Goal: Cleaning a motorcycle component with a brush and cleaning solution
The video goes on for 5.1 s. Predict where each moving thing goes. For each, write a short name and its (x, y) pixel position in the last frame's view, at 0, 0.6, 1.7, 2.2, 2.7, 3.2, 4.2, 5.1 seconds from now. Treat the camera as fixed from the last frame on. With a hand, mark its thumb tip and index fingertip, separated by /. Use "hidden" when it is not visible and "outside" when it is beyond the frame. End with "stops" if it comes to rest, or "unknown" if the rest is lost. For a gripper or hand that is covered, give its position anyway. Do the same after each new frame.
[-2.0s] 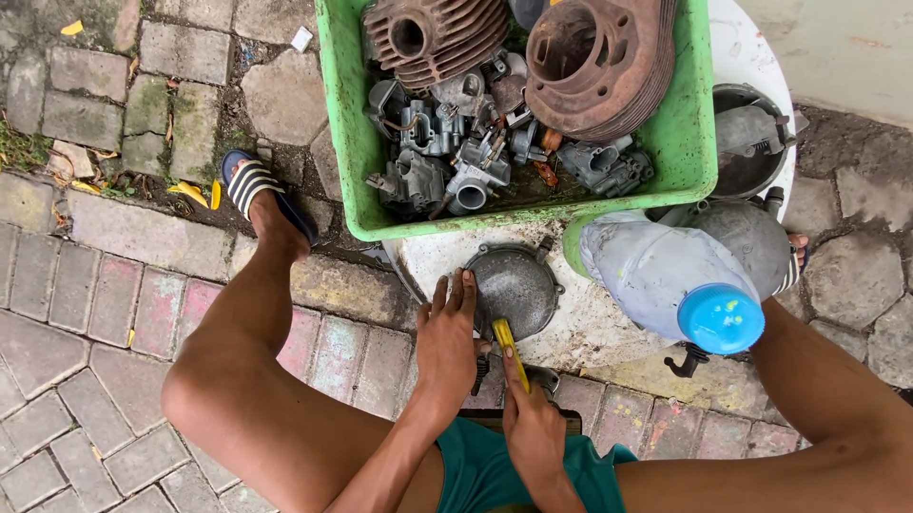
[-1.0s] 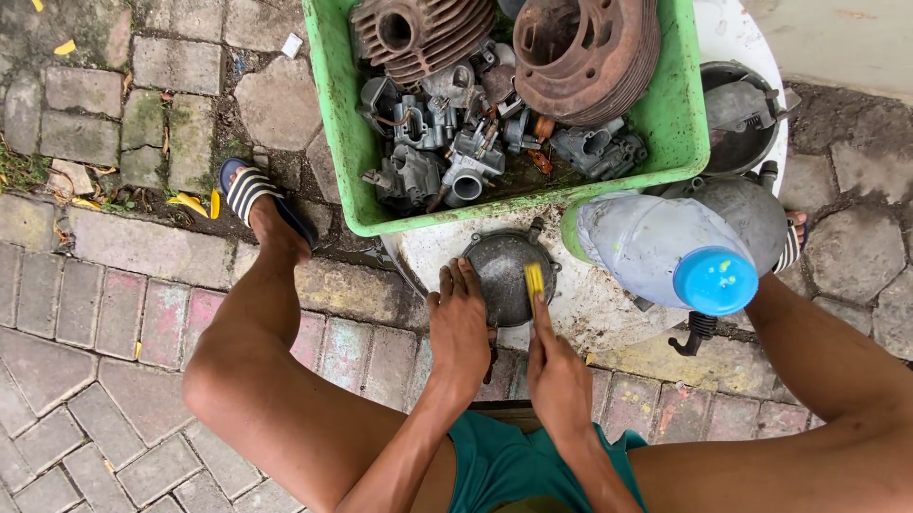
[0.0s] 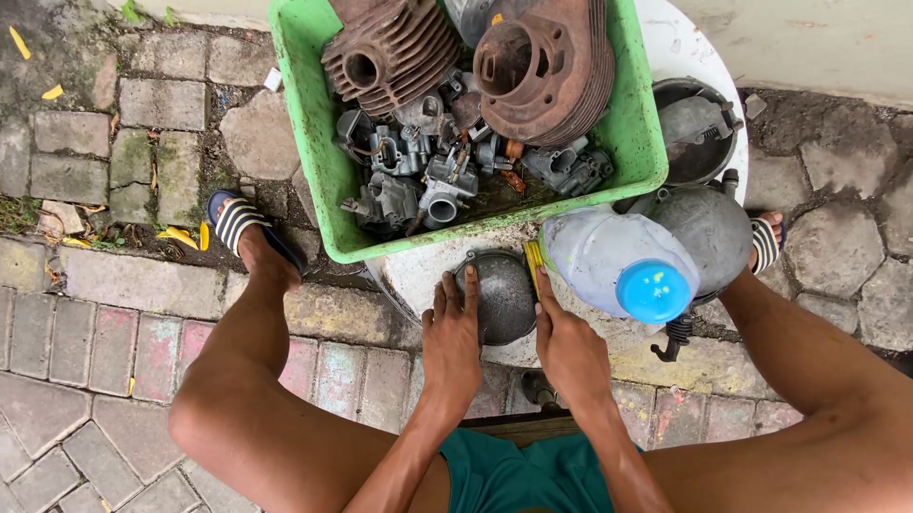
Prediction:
yellow wire brush: (542, 282) (544, 324) (542, 335) (542, 333) (513, 358) (510, 361) (521, 296) (497, 299)
left hand: (442, 350)/(469, 272) (445, 343)/(467, 270) (465, 346)/(469, 271) (468, 345)/(468, 270) (456, 336)/(469, 271) (467, 345)/(468, 272) (454, 352)/(462, 274) (504, 380)/(470, 354)
right hand: (540, 311)/(538, 279) (542, 364)/(542, 315) (530, 354)/(555, 317) (528, 346)/(558, 313) (499, 387)/(529, 351) (497, 387)/(518, 346) (529, 328)/(525, 284) (512, 318)/(479, 298)

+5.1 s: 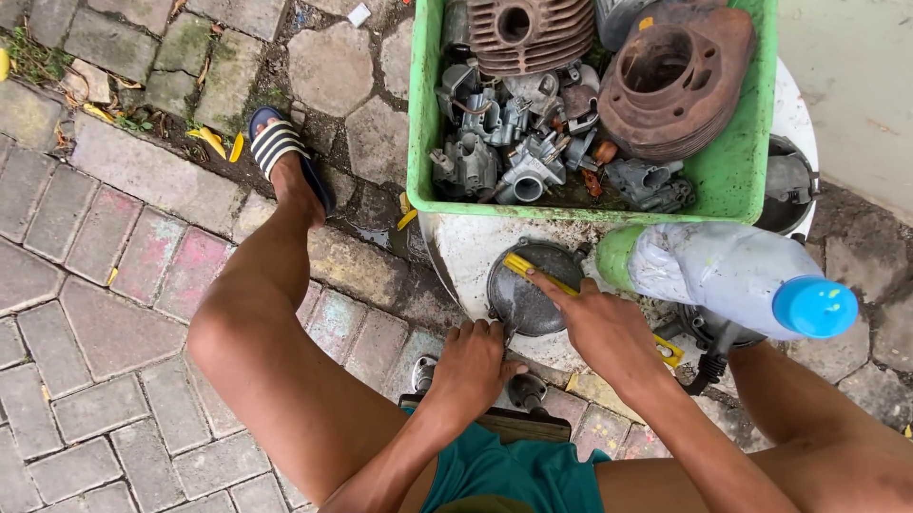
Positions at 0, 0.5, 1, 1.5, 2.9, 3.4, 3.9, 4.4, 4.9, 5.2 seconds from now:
yellow wire brush: (556, 285) (542, 280) (540, 332) (530, 343) (556, 282) (532, 302) (529, 284) (523, 289) (569, 284) (554, 302)
left hand: (525, 368)/(494, 335) (519, 344)/(495, 336) (503, 336)/(514, 339) (504, 334)/(508, 349) (508, 336)/(507, 335) (508, 338)/(509, 341) (508, 336)/(507, 335) (508, 337)/(503, 332) (505, 336)/(508, 340) (503, 335)/(508, 343)
right hand: (569, 307)/(535, 280) (552, 302)/(525, 275) (535, 369)/(542, 324) (527, 377)/(529, 337) (564, 313)/(547, 276) (539, 329)/(517, 297) (541, 315)/(517, 285) (539, 321)/(514, 294) (579, 316)/(560, 277) (561, 324)/(547, 296)

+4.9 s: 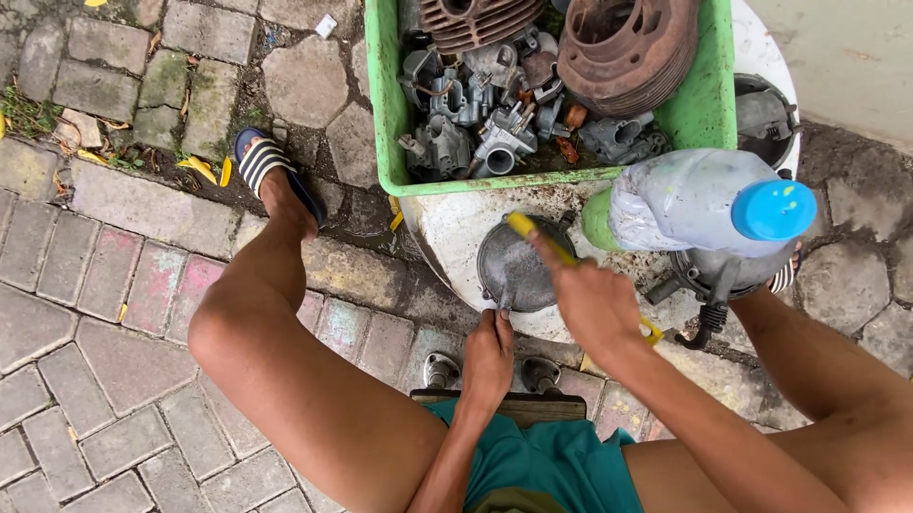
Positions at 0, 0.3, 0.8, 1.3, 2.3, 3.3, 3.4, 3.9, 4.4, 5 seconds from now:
yellow wire brush: (551, 249) (538, 270) (572, 256) (562, 288) (548, 313) (528, 309) (527, 284) (527, 282) (531, 289) (545, 270)
left hand: (499, 315)/(505, 320) (498, 314)/(505, 323) (497, 316)/(489, 310) (497, 314)/(489, 307) (506, 314)/(513, 334) (502, 315)/(495, 314) (503, 316)/(497, 313) (505, 315)/(503, 315) (508, 316)/(516, 335) (507, 315)/(514, 335)
right hand: (565, 280)/(542, 244) (547, 290)/(532, 266) (577, 287)/(572, 258) (557, 321)/(562, 285) (548, 347)/(553, 311) (534, 337)/(532, 305) (534, 309)/(533, 283) (535, 312)/(536, 279) (533, 319)/(534, 281) (540, 297)/(548, 262)

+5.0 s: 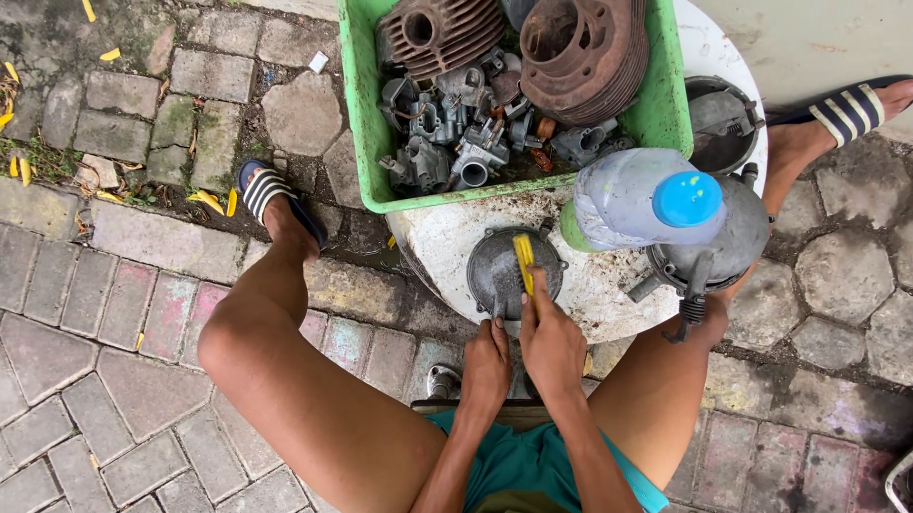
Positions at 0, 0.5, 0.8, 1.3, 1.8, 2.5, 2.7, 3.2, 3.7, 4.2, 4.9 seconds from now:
yellow wire brush: (528, 275) (533, 304) (533, 320) (527, 323) (526, 320) (528, 327) (520, 277) (522, 282) (526, 318) (519, 309) (514, 329)
left hand: (496, 321)/(506, 341) (498, 322)/(507, 342) (498, 322)/(508, 341) (498, 322)/(507, 339) (496, 323)/(490, 321) (498, 325)/(490, 324) (497, 323)/(491, 321) (499, 322)/(509, 342) (499, 322)/(509, 344) (498, 322)/(493, 320) (496, 324)/(492, 322)
right hand: (525, 302)/(531, 267) (531, 331)/(535, 300) (531, 349)/(537, 316) (527, 350)/(529, 320) (527, 349)/(528, 317) (528, 357)/(531, 327) (522, 307)/(526, 274) (524, 316)/(531, 275) (534, 339)/(535, 354) (522, 323)/(523, 345) (521, 342)/(519, 382)

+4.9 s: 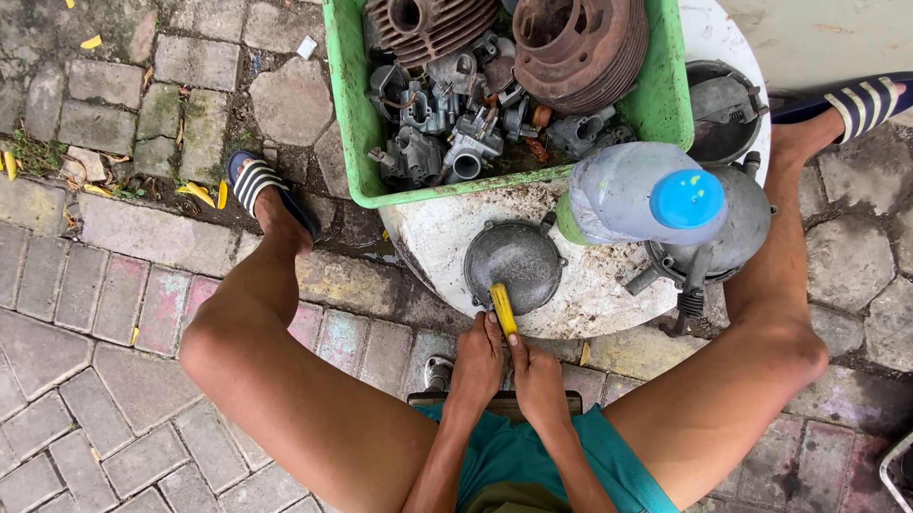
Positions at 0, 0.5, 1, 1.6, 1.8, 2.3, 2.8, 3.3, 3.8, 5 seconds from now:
yellow wire brush: (508, 322) (504, 314) (502, 295) (509, 330) (504, 289) (528, 291) (517, 289) (533, 247) (498, 292) (512, 297)
round gray metal engine cover: (512, 266) (513, 267) (514, 268) (514, 269) (514, 268) (512, 267) (514, 268) (514, 268) (516, 266) (495, 281)
left hand: (489, 318)/(485, 315) (488, 319)/(497, 346) (486, 322)/(489, 316) (487, 320)/(495, 345) (487, 316)/(498, 345) (484, 319)/(500, 339) (483, 320)/(500, 340) (485, 318)/(503, 341) (487, 316)/(503, 328) (472, 331)/(450, 332)
right hand: (515, 335)/(512, 376) (509, 327)/(517, 369) (508, 306)/(512, 345) (517, 346)/(522, 366) (513, 306)/(522, 329) (534, 304)/(531, 336) (527, 301)/(540, 338) (543, 256)/(570, 289) (500, 293)/(536, 312) (518, 304)/(553, 333)

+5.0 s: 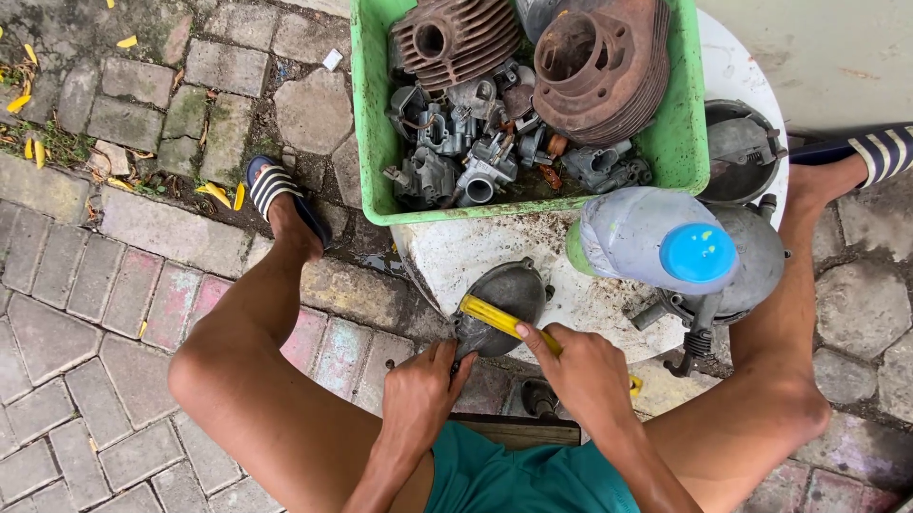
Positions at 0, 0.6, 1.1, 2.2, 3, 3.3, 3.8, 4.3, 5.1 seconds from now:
yellow wire brush: (515, 326) (534, 321) (533, 327) (567, 343) (608, 360) (580, 347) (568, 357) (534, 328) (543, 344)
round gray metal engine cover: (499, 308) (486, 312) (484, 316) (487, 312) (529, 326) (529, 312) stops
left hand: (472, 357)/(450, 357) (455, 355)/(430, 344) (448, 360)/(426, 354) (452, 356)/(431, 337) (476, 388)/(481, 375) (496, 392)/(478, 357) (518, 377)/(496, 359) (514, 362)/(497, 362) (503, 369)/(492, 364)
right hand: (521, 334)/(554, 366) (543, 327)/(535, 372) (535, 349)/(516, 385) (565, 358)/(564, 372) (594, 376)/(591, 375) (567, 373)/(582, 353) (561, 383)/(573, 348) (552, 360)/(540, 330) (592, 375)/(550, 350)

